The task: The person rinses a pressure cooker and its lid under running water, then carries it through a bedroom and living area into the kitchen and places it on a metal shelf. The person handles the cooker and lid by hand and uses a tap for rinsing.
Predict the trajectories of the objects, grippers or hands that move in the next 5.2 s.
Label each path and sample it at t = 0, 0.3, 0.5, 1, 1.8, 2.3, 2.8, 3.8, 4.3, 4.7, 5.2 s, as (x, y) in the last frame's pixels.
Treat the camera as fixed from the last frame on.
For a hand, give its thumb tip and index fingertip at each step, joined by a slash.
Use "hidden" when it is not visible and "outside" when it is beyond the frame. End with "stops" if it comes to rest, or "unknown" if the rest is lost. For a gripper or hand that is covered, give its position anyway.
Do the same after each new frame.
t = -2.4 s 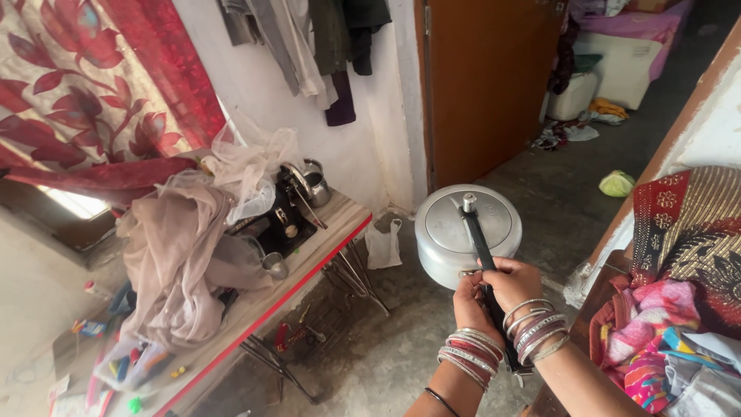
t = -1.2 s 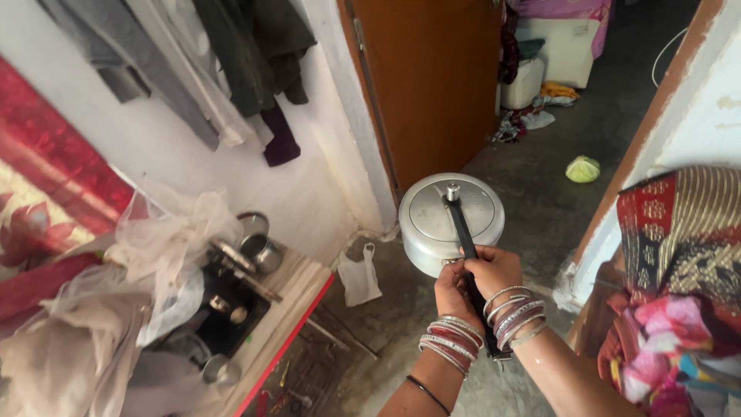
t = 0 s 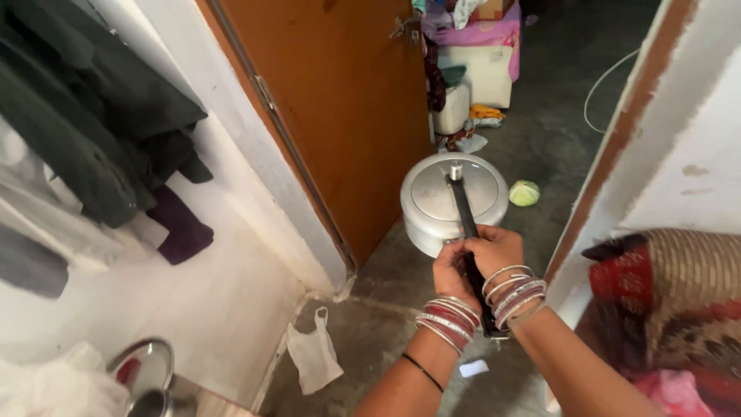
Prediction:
silver pressure cooker with lid and black handle: (454, 203) (429, 177) (420, 165) (403, 150) (415, 132) (434, 94) (458, 72) (470, 14) outside outside outside
left hand: (458, 240)/(471, 241) (431, 208)/(444, 208) (420, 196)/(434, 196) (403, 179)/(417, 179) (412, 160)/(425, 160) (431, 120)/(442, 120) (455, 95)/(465, 97) (465, 33)/(475, 37) (489, 14)/(498, 18) outside/(525, 0) outside
right hand: (469, 241)/(464, 235) (440, 209)/(439, 204) (428, 196)/(428, 192) (410, 180)/(410, 177) (418, 161)/(418, 159) (436, 119)/(436, 118) (458, 95)/(460, 94) (468, 33)/(470, 34) (491, 11)/(495, 12) outside outside

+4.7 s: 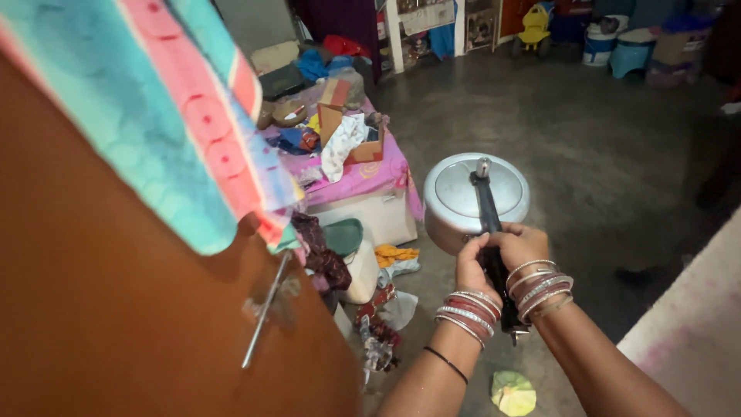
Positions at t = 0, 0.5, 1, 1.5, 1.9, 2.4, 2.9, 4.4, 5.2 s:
silver pressure cooker with lid and black handle: (476, 200) (491, 153) (459, 111) (454, 84) (471, 69) (492, 45) (498, 28) outside outside
left hand: (482, 234)/(494, 234) (495, 181)/(506, 183) (462, 130)/(472, 135) (453, 102)/(463, 106) (471, 84)/(479, 89) (491, 59)/(498, 63) (499, 37)/(506, 40) outside outside
right hand: (490, 235)/(488, 229) (503, 180)/(501, 177) (467, 132)/(467, 130) (459, 103)/(459, 102) (476, 86)/(476, 84) (495, 61)/(495, 59) (501, 42)/(503, 41) outside outside

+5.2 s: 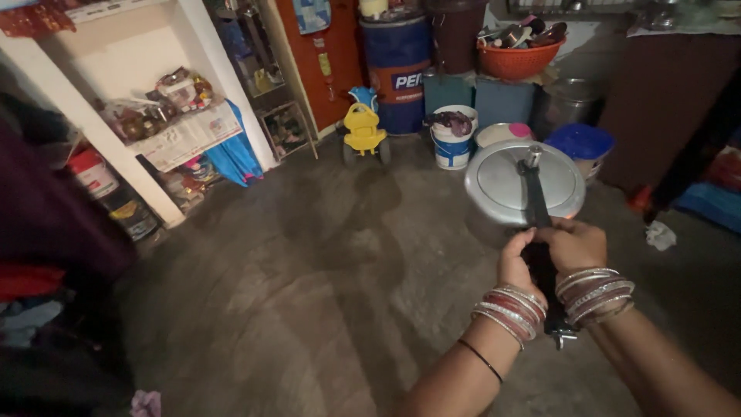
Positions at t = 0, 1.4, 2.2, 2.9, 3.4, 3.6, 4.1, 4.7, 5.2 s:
silver pressure cooker with lid and black handle: (523, 191) (484, 101) (461, 76) (485, 65) (501, 54) (503, 53) (495, 31) (502, 22) (522, 6)
left hand: (529, 227)/(549, 229) (484, 122)/(495, 124) (459, 92)/(470, 95) (483, 79)/(491, 83) (499, 69)/(509, 71) (502, 66)/(510, 70) (490, 44)/(499, 46) (496, 37)/(504, 39) (516, 18)/(525, 19)
right hand: (539, 230)/(538, 222) (490, 123)/(491, 123) (465, 97)/(468, 95) (490, 82)/(492, 81) (506, 72)/(508, 71) (506, 68)/(509, 68) (497, 47)/(500, 46) (499, 36)/(501, 37) (521, 20)/(521, 21)

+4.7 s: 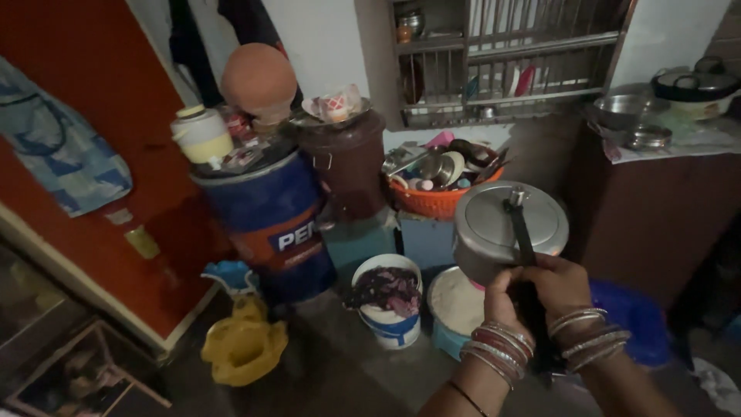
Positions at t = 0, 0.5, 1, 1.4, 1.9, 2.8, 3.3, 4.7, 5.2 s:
silver pressure cooker with lid and black handle: (509, 232) (516, 181) (527, 148) (521, 133) (513, 112) outside outside outside outside
left hand: (511, 267)/(529, 267) (516, 206)/(533, 206) (529, 175)/(541, 177) (519, 171)/(531, 174) (522, 142)/(523, 136) (502, 22)/(511, 24) outside outside outside
right hand: (524, 270)/(520, 264) (528, 210)/(524, 207) (538, 177)/(535, 173) (532, 166)/(529, 159) (524, 140)/(528, 134) (511, 49)/(519, 32) outside outside outside

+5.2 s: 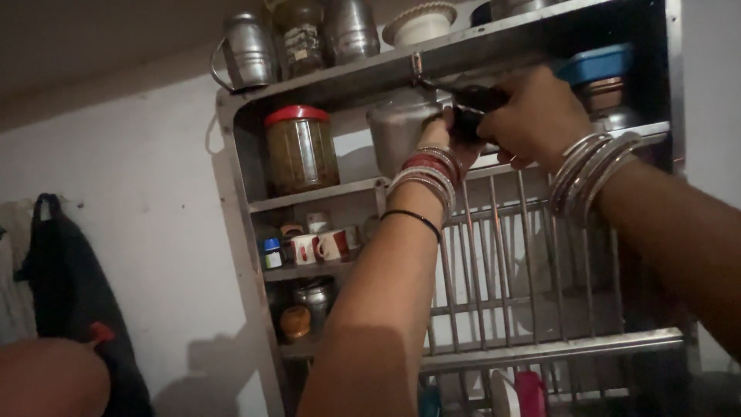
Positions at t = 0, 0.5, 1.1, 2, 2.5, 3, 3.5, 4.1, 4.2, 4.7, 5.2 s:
silver pressure cooker with lid and black handle: (417, 133) (409, 129) (412, 132) (409, 130) (405, 133) (402, 133) (406, 133) (401, 133) (400, 133) (400, 134) (393, 138)
left hand: (449, 108)/(466, 104) (437, 129)/(444, 133) (438, 143)/(410, 95) (488, 152)/(446, 76) (491, 148)/(459, 79) (484, 140)/(451, 76) (440, 161)/(405, 116) (422, 174)/(405, 123) (424, 173)/(405, 125) (417, 158)/(400, 122) (415, 167)/(385, 128)
right hand: (487, 127)/(498, 108) (478, 110)/(483, 96) (466, 90)/(476, 98) (446, 97)/(453, 114) (451, 90)/(452, 114) (465, 111)/(472, 97) (440, 83)/(448, 94) (468, 73)/(481, 69) (460, 70)/(469, 68) (471, 94)/(475, 71) (464, 107)/(467, 83)

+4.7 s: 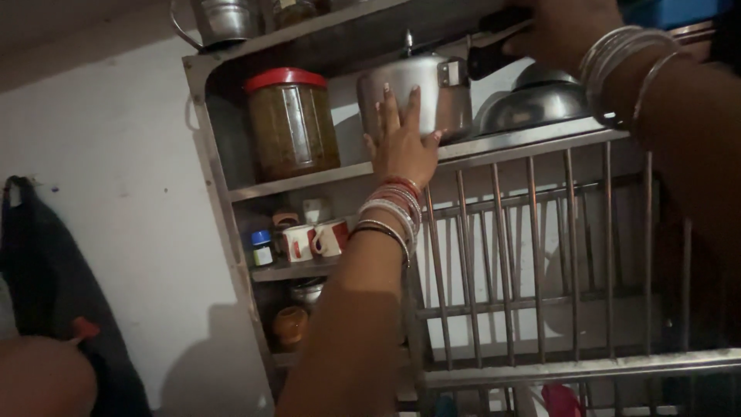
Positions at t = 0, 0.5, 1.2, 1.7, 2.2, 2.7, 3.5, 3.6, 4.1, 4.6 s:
silver pressure cooker with lid and black handle: (415, 102) (404, 108) (395, 108) stops
left hand: (436, 134)/(414, 86) (432, 145)/(395, 95) (435, 151)/(397, 100) (434, 148)/(404, 104) (432, 152)/(402, 104) (434, 150)/(384, 104) (422, 171)/(388, 129) (420, 175)/(388, 133) (410, 203)/(382, 148) (395, 176)/(388, 172)
right hand: (510, 46)/(517, 14) (497, 66)/(502, 33) (508, 60)/(516, 72) (495, 99)/(500, 61) (427, 157)/(416, 107) (438, 150)/(419, 111) (420, 163)/(416, 137) (417, 160)/(414, 133) (422, 184)/(424, 137) (431, 149)/(442, 162)

